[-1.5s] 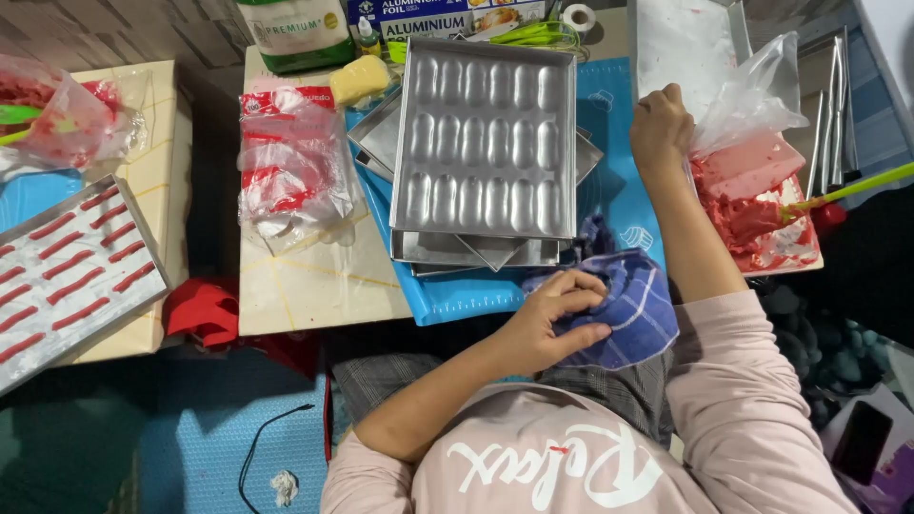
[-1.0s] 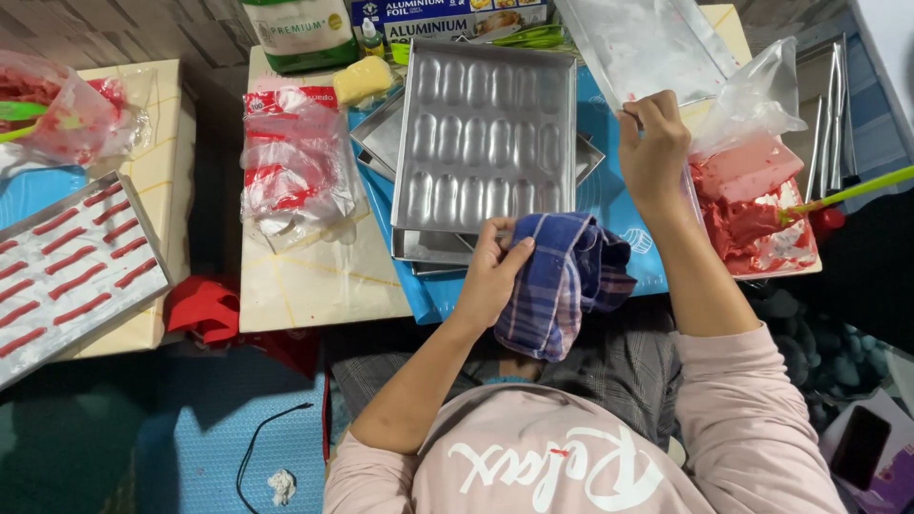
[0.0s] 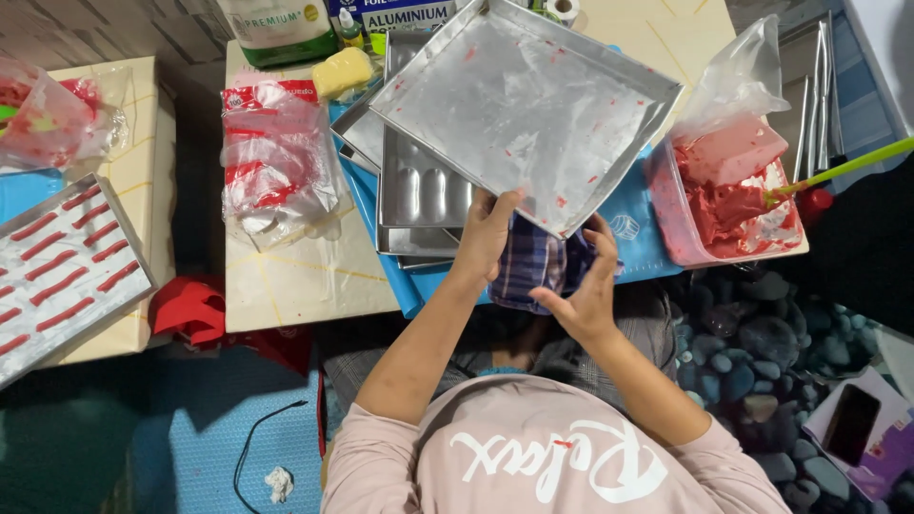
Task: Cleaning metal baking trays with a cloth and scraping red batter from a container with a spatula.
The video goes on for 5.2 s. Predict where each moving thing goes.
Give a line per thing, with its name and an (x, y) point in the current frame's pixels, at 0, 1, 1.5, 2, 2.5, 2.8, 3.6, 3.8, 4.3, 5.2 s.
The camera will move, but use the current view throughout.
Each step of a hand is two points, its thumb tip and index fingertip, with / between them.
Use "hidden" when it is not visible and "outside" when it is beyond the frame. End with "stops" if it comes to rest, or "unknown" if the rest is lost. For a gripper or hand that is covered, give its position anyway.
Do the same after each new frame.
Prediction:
flat metal baking tray: (526, 114) (539, 186) (527, 211) (488, 185) (501, 184) (498, 184) (519, 187) (512, 176) (528, 178) (510, 176)
blue plaid cloth: (538, 266) (679, 199) (659, 199) (673, 124) (565, 126) (557, 122) (541, 136) (542, 147) (562, 139) (561, 135)
left hand: (523, 194)/(510, 178) (462, 255)/(472, 215) (427, 192)/(450, 191) (386, 167)/(414, 162) (414, 159)/(437, 156) (405, 159)/(443, 156) (419, 150)/(457, 144) (407, 134)/(452, 144) (425, 141)/(467, 153) (406, 145)/(446, 145)
right hand: (532, 292)/(585, 235) (669, 220)/(684, 181) (646, 234)/(662, 185) (690, 94)/(711, 53) (512, 102)/(518, 72) (524, 125)/(510, 89) (466, 138)/(440, 119) (475, 168)/(444, 165) (464, 134)/(440, 103) (477, 145)/(462, 121)

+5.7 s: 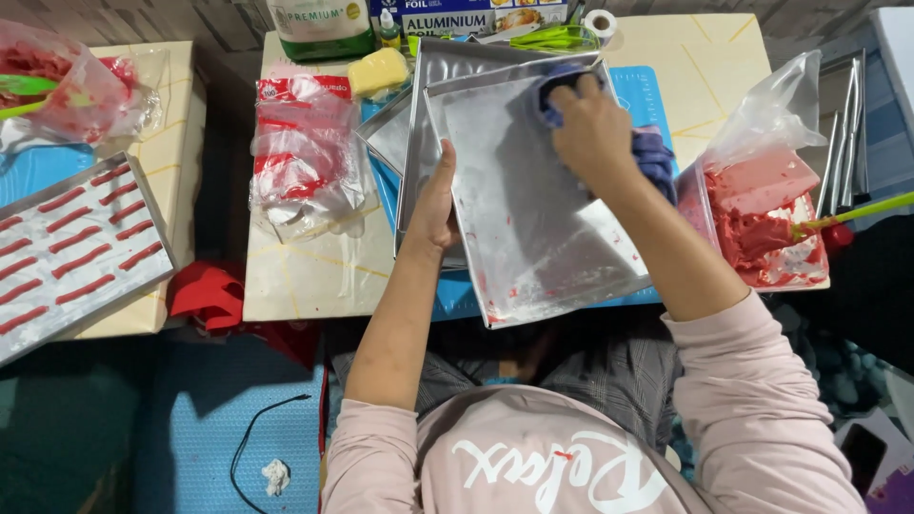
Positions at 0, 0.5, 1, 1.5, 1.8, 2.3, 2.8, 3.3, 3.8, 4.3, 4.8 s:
flat metal baking tray: (540, 190) (539, 188) (536, 187) (540, 173) (520, 127) (517, 124) (530, 123) (536, 125) (551, 124) (564, 125) (553, 126)
blue plaid cloth: (628, 140) (613, 137) (605, 129) (587, 147) (598, 141) (611, 114) (616, 96) (591, 165) (600, 171) (608, 171) (608, 178)
left hand: (444, 147)/(481, 153) (443, 145)/(483, 149) (440, 145)/(478, 147) (448, 127)/(491, 135) (423, 87)/(451, 94) (424, 77)/(440, 90) (458, 161)/(445, 129) (444, 144)/(446, 123) (455, 141)/(457, 125) (467, 132)/(468, 115) (463, 138)/(462, 123)
right hand: (567, 123)/(554, 96) (552, 122)/(536, 108) (561, 121)/(542, 99) (493, 166)/(493, 139) (544, 183)/(536, 166) (614, 118)/(607, 78) (626, 107)/(612, 70) (509, 197)/(472, 189) (503, 183)/(476, 185) (499, 163)/(488, 168) (555, 185)/(528, 195)

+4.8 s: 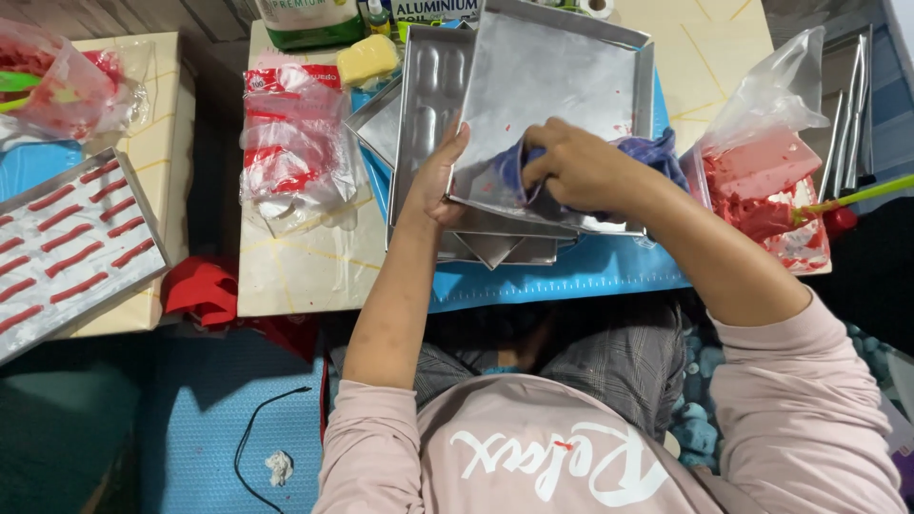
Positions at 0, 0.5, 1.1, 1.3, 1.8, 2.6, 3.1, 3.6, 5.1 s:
blue plaid cloth: (607, 168) (597, 168) (611, 151) (607, 156) (598, 175) (598, 169) (590, 131) (590, 131) (570, 117)
right hand: (553, 176)/(526, 187) (533, 202)/(508, 199) (526, 150)/(504, 151) (521, 165)/(502, 167) (502, 201)/(489, 202) (517, 182)/(487, 189) (486, 186)/(470, 180) (487, 204)/(456, 199) (558, 171)/(558, 135)

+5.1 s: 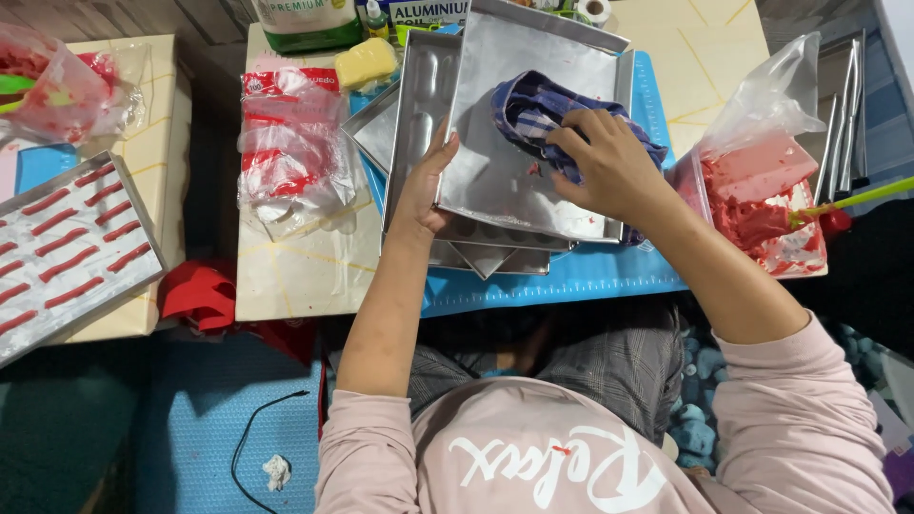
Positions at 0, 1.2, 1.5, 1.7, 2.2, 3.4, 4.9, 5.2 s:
flat metal baking tray: (534, 123) (531, 115) (541, 113) (546, 121) (584, 126) (671, 159) (485, 148) (492, 144)
blue plaid cloth: (564, 121) (577, 145) (591, 169) (610, 136) (569, 222) (717, 246) (636, 305) (611, 260)
left hand: (450, 139)/(447, 117) (449, 128)/(461, 108) (448, 128)/(448, 113) (464, 129)/(457, 104) (499, 151)/(492, 105) (588, 255)/(583, 171) (438, 244)/(403, 192) (453, 216)/(415, 169)
right hand: (553, 175)/(552, 139) (506, 162)/(465, 145) (524, 191)/(490, 200) (605, 113)/(565, 104) (549, 218)/(501, 205) (752, 196)/(732, 175) (630, 302)/(603, 295) (618, 228)/(604, 218)

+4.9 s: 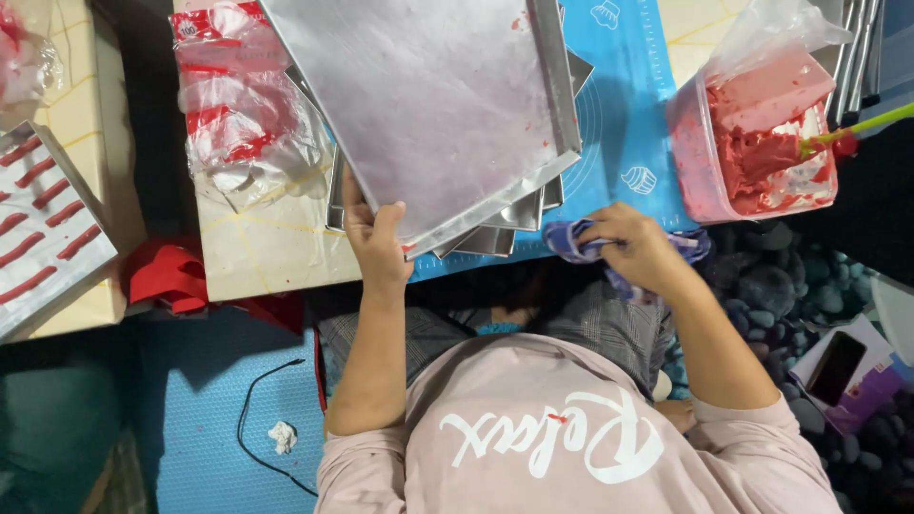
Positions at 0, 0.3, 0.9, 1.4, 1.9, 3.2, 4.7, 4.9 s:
flat metal baking tray: (436, 93) (444, 87) (465, 98) (540, 95) (548, 88) (497, 86) (406, 116) (456, 76)
blue plaid cloth: (614, 250) (586, 204) (613, 246) (517, 239) (501, 237) (634, 215) (699, 49) (476, 133)
left hand: (398, 207)/(351, 153) (411, 175)/(361, 126) (413, 179)/(365, 128) (450, 178)/(426, 124) (452, 172)/(430, 123) (426, 187)/(406, 136) (254, 126)/(281, 100) (345, 129)/(343, 84)
right hand: (609, 247)/(580, 242) (592, 169)/(577, 160) (630, 235)/(616, 213) (539, 212)/(527, 221) (523, 229)/(516, 238) (679, 184)/(644, 156) outside (489, 145)/(482, 135)

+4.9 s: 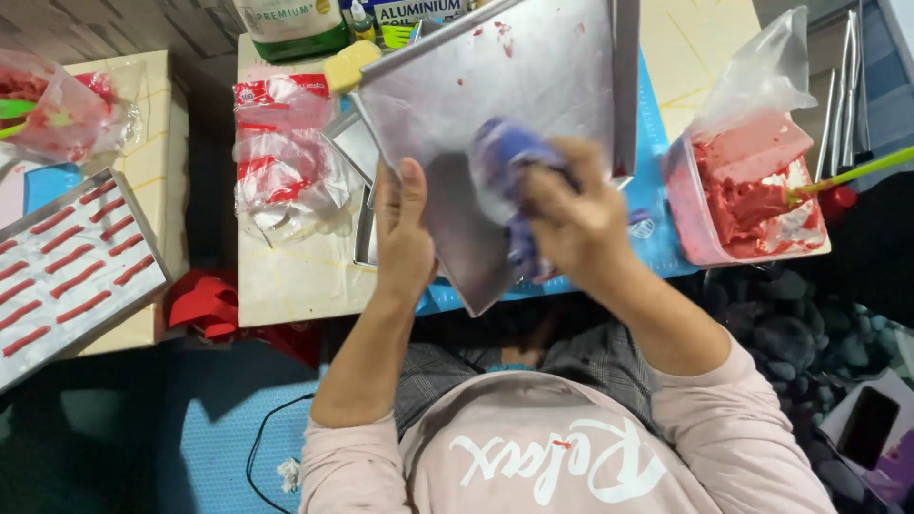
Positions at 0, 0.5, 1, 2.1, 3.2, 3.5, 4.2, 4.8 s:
flat metal baking tray: (503, 131) (534, 144) (531, 161) (552, 154) (519, 207) (539, 218) (544, 202) (556, 232)
blue plaid cloth: (517, 178) (505, 188) (550, 161) (495, 207) (618, 165) (637, 160) (555, 216) (557, 204)
left hand: (405, 170)/(406, 133) (437, 201)/(443, 163) (458, 219)/(450, 189) (410, 168)/(425, 158) (408, 216)/(405, 210) (374, 287)/(426, 261) (488, 199)/(486, 143) (491, 254)/(504, 175)
right hand: (527, 190)/(522, 181) (485, 185)/(483, 191) (546, 133)/(537, 103) (453, 191)/(449, 189) (625, 94)/(696, 37) (631, 99)/(644, 43) (550, 170)/(534, 150) (550, 131)/(565, 105)

